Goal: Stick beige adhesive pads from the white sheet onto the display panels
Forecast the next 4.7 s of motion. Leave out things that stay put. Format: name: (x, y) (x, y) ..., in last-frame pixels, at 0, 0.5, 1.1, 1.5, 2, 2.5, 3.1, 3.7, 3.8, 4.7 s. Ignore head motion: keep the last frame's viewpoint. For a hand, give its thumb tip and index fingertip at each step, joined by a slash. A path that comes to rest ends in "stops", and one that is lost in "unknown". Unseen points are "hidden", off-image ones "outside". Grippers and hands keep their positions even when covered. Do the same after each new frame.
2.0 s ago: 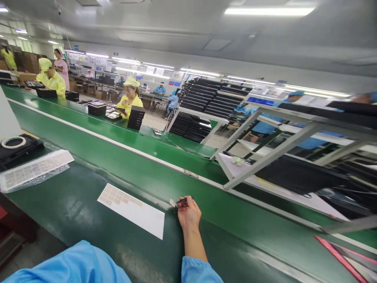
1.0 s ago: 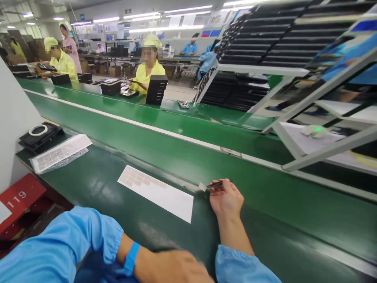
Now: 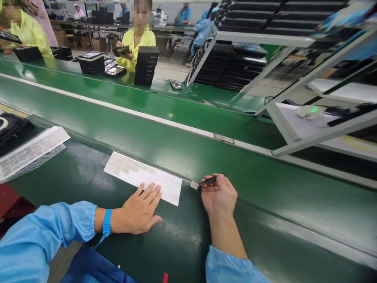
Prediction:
black tweezers: (209, 181) (202, 174) (200, 172) (199, 172) (199, 171) stops
beige adhesive pad: (194, 185) (187, 179) (183, 177) stops
left hand: (162, 220)/(162, 194) (156, 219)/(167, 209) (156, 222)/(167, 223) (156, 221)/(166, 221) (156, 220)/(166, 221) (155, 218)/(165, 220) stops
right hand: (217, 172)/(214, 176) (212, 167)/(207, 171) (209, 163)/(204, 169) (208, 163)/(203, 169) (208, 163)/(203, 168) (208, 162)/(203, 168) stops

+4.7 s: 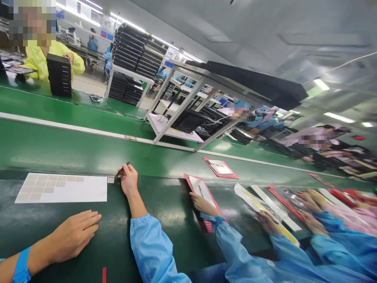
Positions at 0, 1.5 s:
black tweezers: (121, 171) (175, 225)
display panel on red bubble wrap: (203, 197) (159, 242)
beige adhesive pad: (111, 180) (162, 228)
left hand: (91, 231)/(99, 228) (143, 265)/(136, 235)
right hand: (124, 162)/(123, 169) (177, 219)/(177, 224)

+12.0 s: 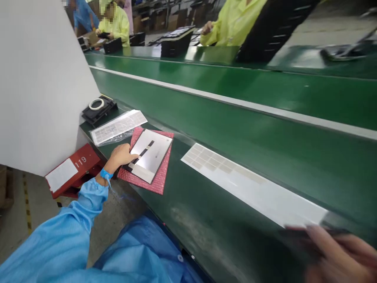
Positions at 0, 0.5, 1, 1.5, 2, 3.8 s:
black tweezers: (312, 231) (334, 242) (281, 194) (285, 195) (279, 194) hidden
display panel on red bubble wrap: (150, 156) (161, 148) stops
left hand: (141, 156)/(137, 152) (228, 199)/(223, 196) (232, 201)/(230, 192) stops
right hand: (291, 213)/(305, 224) (326, 224)/(343, 240) (280, 188)/(287, 194) (282, 189)/(289, 196) (278, 189)/(282, 194) unknown

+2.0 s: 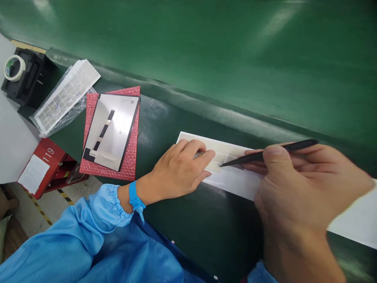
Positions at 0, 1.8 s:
left hand: (209, 172)/(209, 160) outside

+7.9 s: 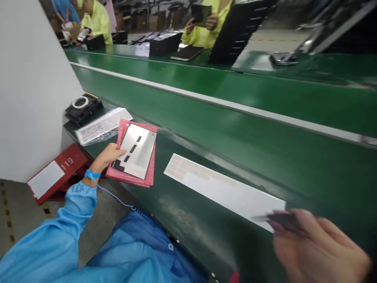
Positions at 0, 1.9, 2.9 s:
black tweezers: (280, 219) (242, 151) (239, 172)
left hand: (127, 153)/(126, 153) (215, 172)/(223, 165) (210, 185)/(209, 173)
right hand: (292, 201)/(295, 218) (248, 147)/(251, 158) (242, 166)/(241, 172)

